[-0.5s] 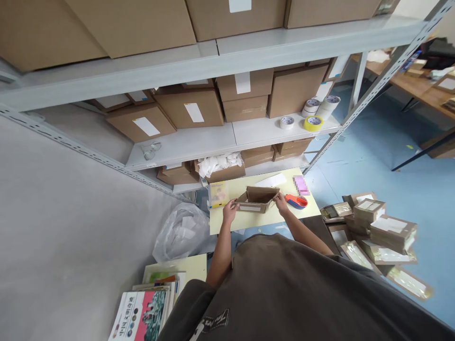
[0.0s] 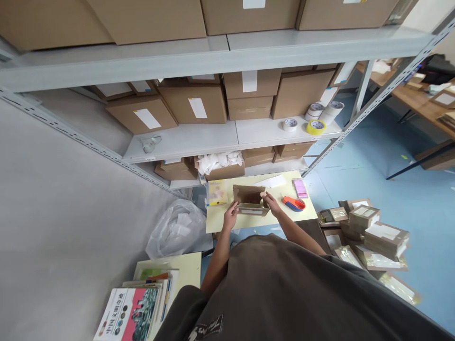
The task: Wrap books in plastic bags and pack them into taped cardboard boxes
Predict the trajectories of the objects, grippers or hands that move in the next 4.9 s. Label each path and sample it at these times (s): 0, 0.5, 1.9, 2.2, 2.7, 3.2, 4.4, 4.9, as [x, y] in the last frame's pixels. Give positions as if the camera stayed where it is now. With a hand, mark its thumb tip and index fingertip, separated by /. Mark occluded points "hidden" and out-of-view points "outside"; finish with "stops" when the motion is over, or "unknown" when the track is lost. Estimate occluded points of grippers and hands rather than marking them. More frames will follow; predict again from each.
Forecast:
left hand: [238, 208]/[238, 202] [238, 207]/[239, 204] [236, 203]/[230, 192] [239, 203]/[235, 187] [241, 199]/[241, 192] [248, 207]/[247, 199] [249, 206]/[240, 196] [248, 205]/[241, 196]
right hand: [263, 196]/[264, 191] [264, 194]/[264, 196] [266, 198]/[263, 196] [258, 205]/[260, 197] [259, 203]/[267, 193] [263, 211]/[269, 201] [299, 203]/[298, 195] [289, 204]/[290, 204]

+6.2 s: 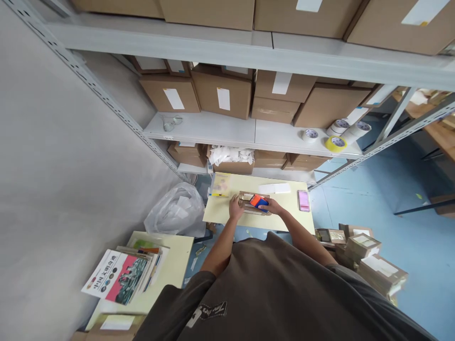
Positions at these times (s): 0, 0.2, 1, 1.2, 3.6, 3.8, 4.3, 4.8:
small brown cardboard box: [252, 204] [253, 204] [255, 206] [254, 206] [258, 206] [260, 207] [261, 207] [266, 202]
orange and blue tape dispenser: [259, 202] [259, 202] [257, 201] [257, 199] [262, 199] [262, 200] [265, 200] [294, 203]
left hand: [245, 202]/[241, 195] [244, 196]/[245, 199] [243, 194]/[244, 196] [245, 194]/[244, 194] [244, 203]/[242, 200] [251, 208]/[251, 196] stops
right hand: [258, 207]/[261, 205] [258, 208]/[261, 206] [255, 206]/[261, 203] [256, 205]/[260, 202] [261, 203]/[264, 201] [260, 204]/[264, 202] [261, 205]/[268, 202] [291, 207]/[298, 205]

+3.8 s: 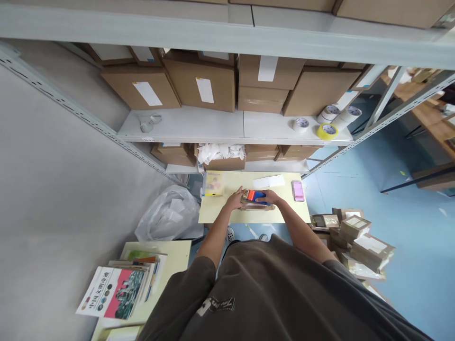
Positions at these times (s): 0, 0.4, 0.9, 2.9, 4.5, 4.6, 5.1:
small brown cardboard box: [256, 203] [257, 203] [262, 198] [261, 197] [253, 193] stops
orange and blue tape dispenser: [257, 197] [260, 196] [289, 196] [292, 209] stops
left hand: [247, 206]/[245, 192] [246, 207]/[244, 193] [248, 204]/[246, 192] [252, 195]/[245, 186] unknown
right hand: [255, 201]/[259, 199] [256, 202]/[263, 197] [287, 200]/[293, 197] unknown

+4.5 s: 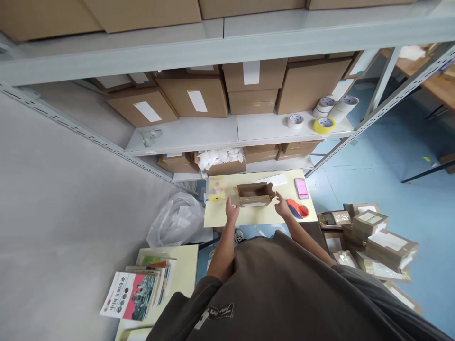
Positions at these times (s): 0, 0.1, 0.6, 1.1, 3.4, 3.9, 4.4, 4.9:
yellow book in a clear plastic bag: [216, 189] [216, 189] [216, 189] [216, 189] [206, 191] [237, 182] [268, 181] [254, 188]
right hand: [275, 206]/[274, 192] [276, 199]/[274, 188] [264, 204]/[261, 189] [262, 206]/[258, 183] [208, 190]/[211, 188] [242, 189]/[244, 183] [276, 186]/[275, 180] [262, 194]/[263, 187]

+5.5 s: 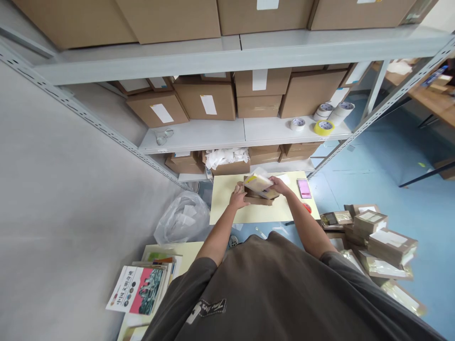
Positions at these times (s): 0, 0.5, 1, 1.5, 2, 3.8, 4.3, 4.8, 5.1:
small brown cardboard box: [259, 196] [257, 194] [254, 193] [248, 196] stops
orange and blue tape dispenser: [306, 208] [306, 208] [306, 208] [306, 208] [306, 208] [306, 208] [300, 205] [293, 201] [266, 191]
yellow book in a clear plastic bag: [259, 184] [256, 189] [253, 193] [248, 196] [248, 196] hidden hidden hidden hidden
left hand: [250, 204]/[247, 194] [249, 207]/[245, 199] [243, 202]/[243, 201] [238, 207]/[238, 205] [241, 203]/[240, 192] [240, 199]/[236, 186] unknown

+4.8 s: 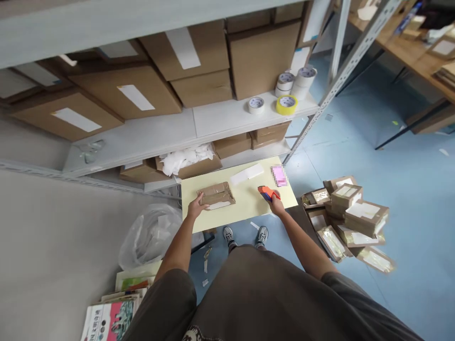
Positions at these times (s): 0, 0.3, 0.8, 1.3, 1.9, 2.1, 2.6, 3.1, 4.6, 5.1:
small brown cardboard box: [216, 196] [214, 198] [210, 204] [209, 207] [208, 206] [208, 206] [208, 206] [208, 206] [222, 201] [203, 204]
orange and blue tape dispenser: [268, 194] [236, 192] [222, 199] [221, 200] [220, 197] [229, 194] [224, 190] [223, 194] [260, 193] [226, 198]
left hand: [208, 205]/[203, 193] [208, 207]/[204, 194] [208, 211]/[205, 197] [206, 197]/[209, 197] [203, 196]/[206, 197] [192, 198]/[195, 199] [183, 198]/[186, 199] [188, 200]/[191, 201] [213, 198]/[214, 197] [196, 200]/[198, 201]
right hand: [268, 200]/[267, 193] [236, 200]/[236, 190] [217, 205]/[221, 200] [217, 205]/[220, 200] [215, 202]/[224, 200] [222, 199]/[232, 197] [218, 194]/[229, 193] [218, 198]/[225, 197] [250, 198]/[261, 194] [221, 201]/[230, 200]

